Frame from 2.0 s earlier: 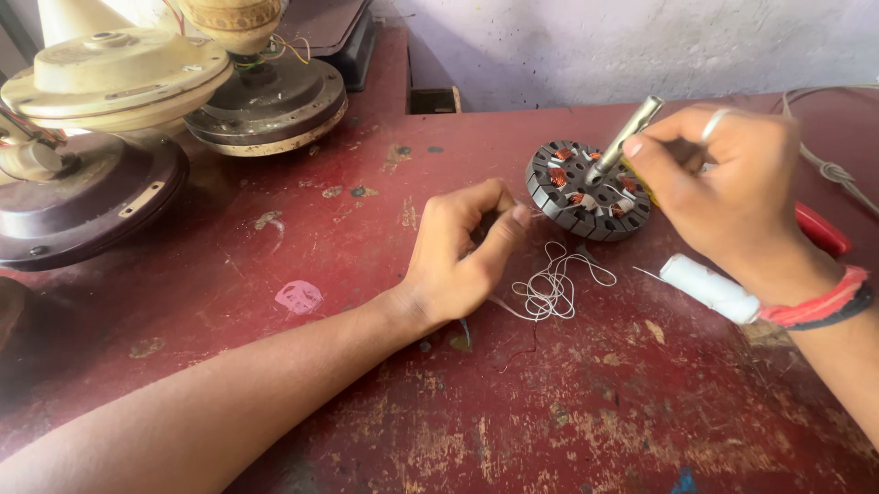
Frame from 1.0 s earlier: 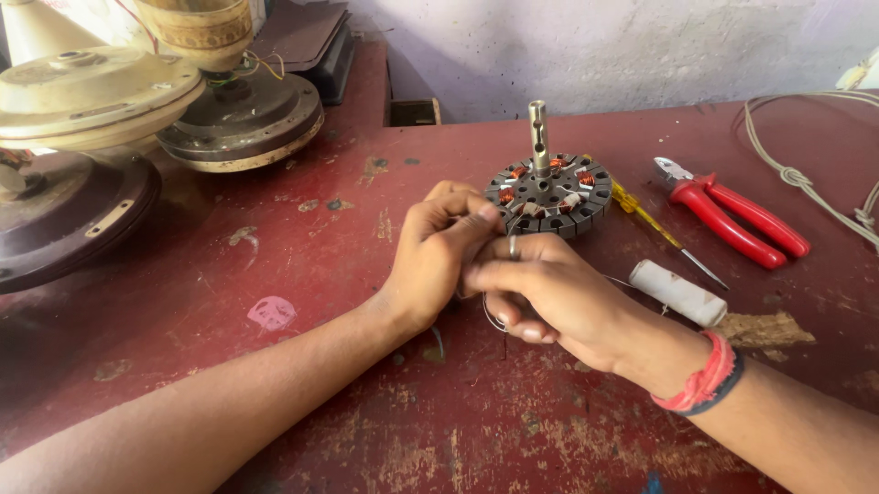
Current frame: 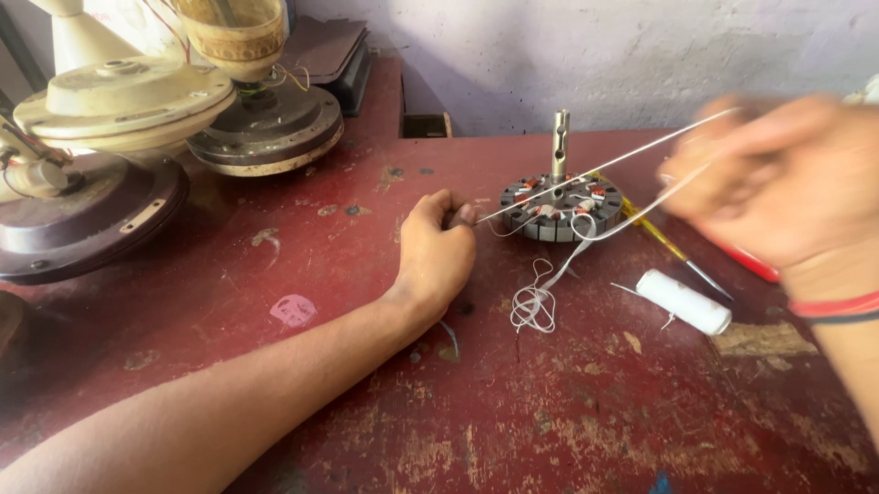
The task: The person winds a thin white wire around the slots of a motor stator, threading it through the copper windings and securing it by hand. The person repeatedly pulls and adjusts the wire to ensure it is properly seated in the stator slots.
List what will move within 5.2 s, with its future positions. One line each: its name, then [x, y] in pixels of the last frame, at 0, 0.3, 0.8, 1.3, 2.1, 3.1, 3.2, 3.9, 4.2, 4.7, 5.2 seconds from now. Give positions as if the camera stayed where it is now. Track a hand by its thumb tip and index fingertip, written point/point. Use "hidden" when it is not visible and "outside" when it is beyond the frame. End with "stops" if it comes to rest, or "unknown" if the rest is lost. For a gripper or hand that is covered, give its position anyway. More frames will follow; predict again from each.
thin white wire: [556, 274] [578, 278] [618, 268] [611, 271] [471, 257] [445, 271] [451, 257] [457, 259] [479, 264] [493, 256] [430, 229]
left hand: [469, 208]/[470, 222] [456, 214]/[455, 228] [489, 239]/[467, 180] [592, 327]/[615, 340] [302, 147]/[325, 171] outside [577, 432]/[608, 390] [587, 309]/[591, 311] [456, 190]/[484, 209] [495, 218]/[486, 175] [526, 237]/[523, 254]
right hand: [751, 125]/[749, 158] [831, 52]/[804, 77] [721, 93]/[711, 111] [692, 109]/[703, 153] [865, 68]/[843, 109] [796, 78]/[807, 100] [787, 89]/[797, 111] [580, 199]/[588, 187] [564, 222]/[558, 207] [556, 234]/[549, 223] [539, 256]/[540, 238]

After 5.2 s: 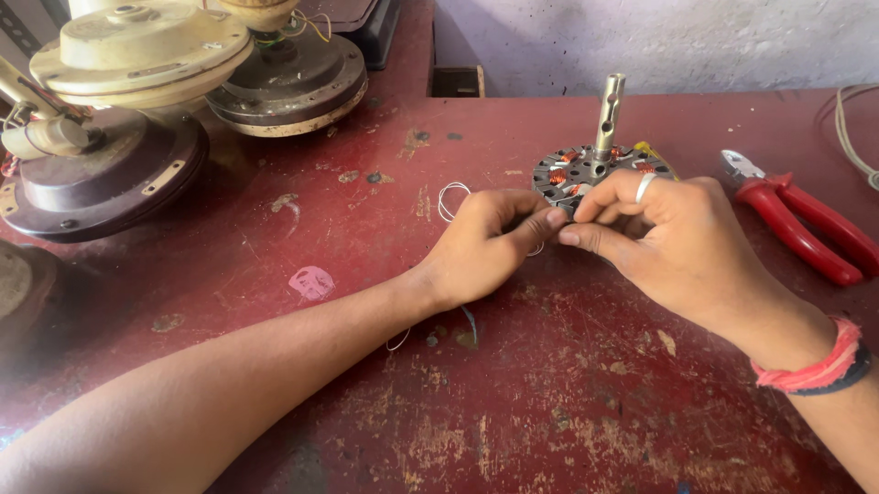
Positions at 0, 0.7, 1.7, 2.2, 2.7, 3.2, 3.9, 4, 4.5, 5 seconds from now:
thin white wire: [455, 202] [457, 201] [462, 210] [525, 242] [485, 203] [557, 237] [552, 261] [552, 259] [543, 253] [548, 248]
left hand: [557, 216]/[551, 233] [562, 227]/[557, 226] [550, 214]/[543, 251] [526, 179]/[521, 195] [549, 209]/[547, 245] [537, 194]/[526, 202] [531, 207]/[523, 244] [532, 201]/[521, 242] [536, 185]/[527, 211] [540, 181]/[554, 201]
right hand: [569, 238]/[573, 218] [592, 212]/[583, 199] [661, 140]/[653, 147] [681, 129]/[676, 129] [587, 225]/[579, 208] [570, 266]/[574, 245] [572, 292]/[582, 278] [572, 291]/[581, 277] [568, 284]/[580, 273] [569, 282]/[584, 275]

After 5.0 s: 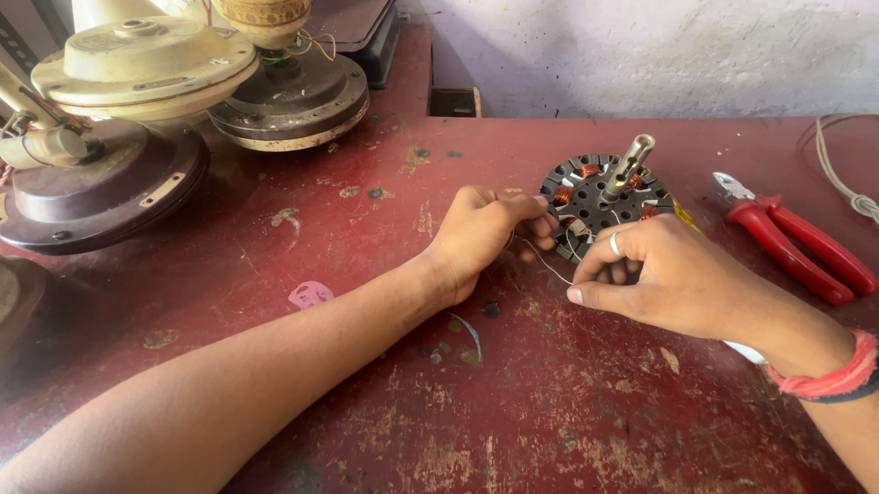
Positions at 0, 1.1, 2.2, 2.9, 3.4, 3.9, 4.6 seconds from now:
thin white wire: [547, 265] [555, 259] [561, 266] [561, 264] [569, 254] [563, 275] [575, 298]
left hand: [538, 199]/[552, 218] [538, 200]/[548, 220] [556, 223]/[553, 227] [562, 223]/[560, 233] [559, 219]/[556, 225] [561, 230]/[552, 233] [561, 234]/[546, 243]
right hand: [568, 300]/[582, 292] [581, 286]/[590, 283] [574, 292]/[591, 290] [578, 284]/[607, 296] [601, 255]/[616, 279] [580, 286]/[606, 308] [588, 218]/[601, 210]

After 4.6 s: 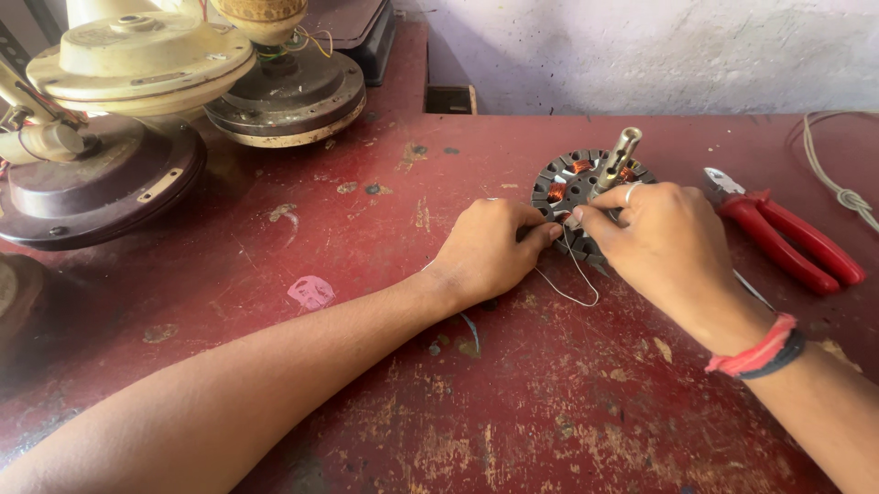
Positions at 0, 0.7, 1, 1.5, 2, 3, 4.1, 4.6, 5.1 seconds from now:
thin white wire: [570, 292] [570, 292] [559, 282] [549, 272] [538, 262] [507, 324] [464, 367] [439, 324] [481, 305]
left hand: [556, 229]/[542, 238] [539, 230]/[542, 226] [537, 208]/[542, 205] [541, 186]/[542, 186] [522, 182]/[514, 185] [560, 245]/[544, 240] [518, 206]/[518, 187] [535, 208]/[500, 239] [353, 342]/[392, 419]
right hand: [583, 213]/[595, 205] [582, 181]/[587, 177] [552, 222]/[548, 203] [558, 245]/[550, 228] [550, 256]/[531, 237] [499, 481]/[466, 465] [536, 356]/[527, 341] [487, 480]/[507, 461] [493, 315]/[490, 258]

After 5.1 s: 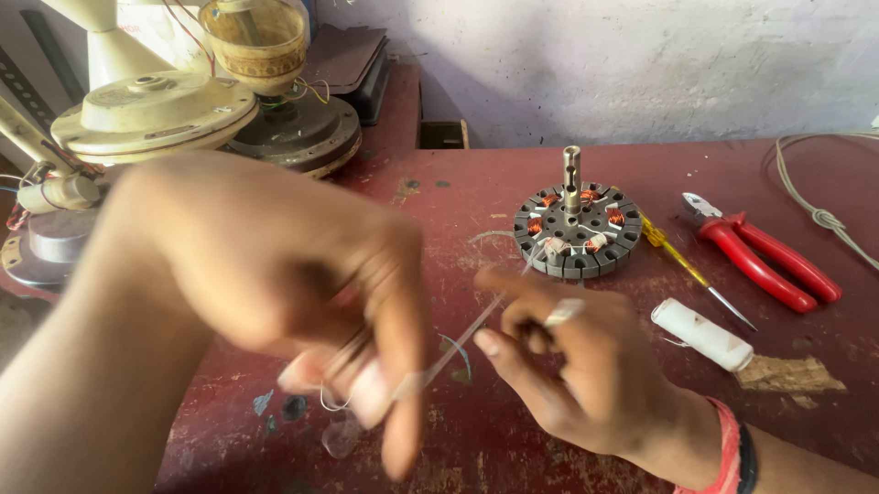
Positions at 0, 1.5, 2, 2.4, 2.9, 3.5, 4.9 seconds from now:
thin white wire: [467, 333] [456, 383] [376, 372] [376, 365] [420, 365] [428, 360] [562, 264]
left hand: [346, 372]/[384, 447] [489, 335]/[492, 353] [439, 371]/[449, 391] [462, 327]/[452, 329] [540, 287]/[545, 276] [530, 276]/[542, 271] [532, 305]/[523, 299]
right hand: [485, 342]/[480, 286] outside/[499, 478] [505, 327]/[508, 305] [507, 353]/[510, 353] [487, 397]/[498, 386] [594, 264]/[568, 236] [578, 264]/[578, 246]

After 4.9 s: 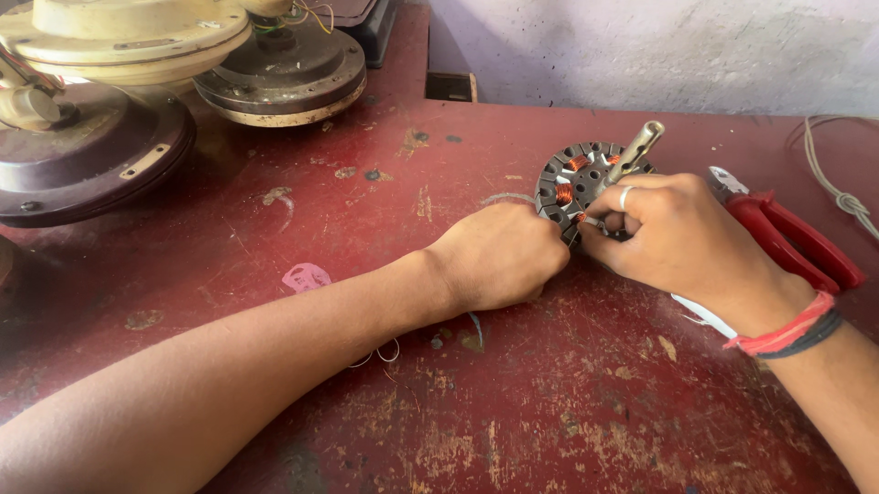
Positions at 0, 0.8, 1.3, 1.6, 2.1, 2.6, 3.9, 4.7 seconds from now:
left hand: [536, 275]/[527, 269] [544, 269]/[539, 264] [540, 278]/[529, 276] [541, 280]/[535, 277] [539, 287]/[529, 282] [541, 284]/[530, 276] [541, 295]/[528, 289] [582, 310]/[567, 309]
right hand: [589, 235]/[590, 217] [608, 231]/[592, 211] [592, 234]/[587, 212] [584, 230]/[588, 215] [609, 233]/[592, 207] [602, 236]/[595, 215] [605, 242]/[598, 213] [591, 235]/[596, 222]

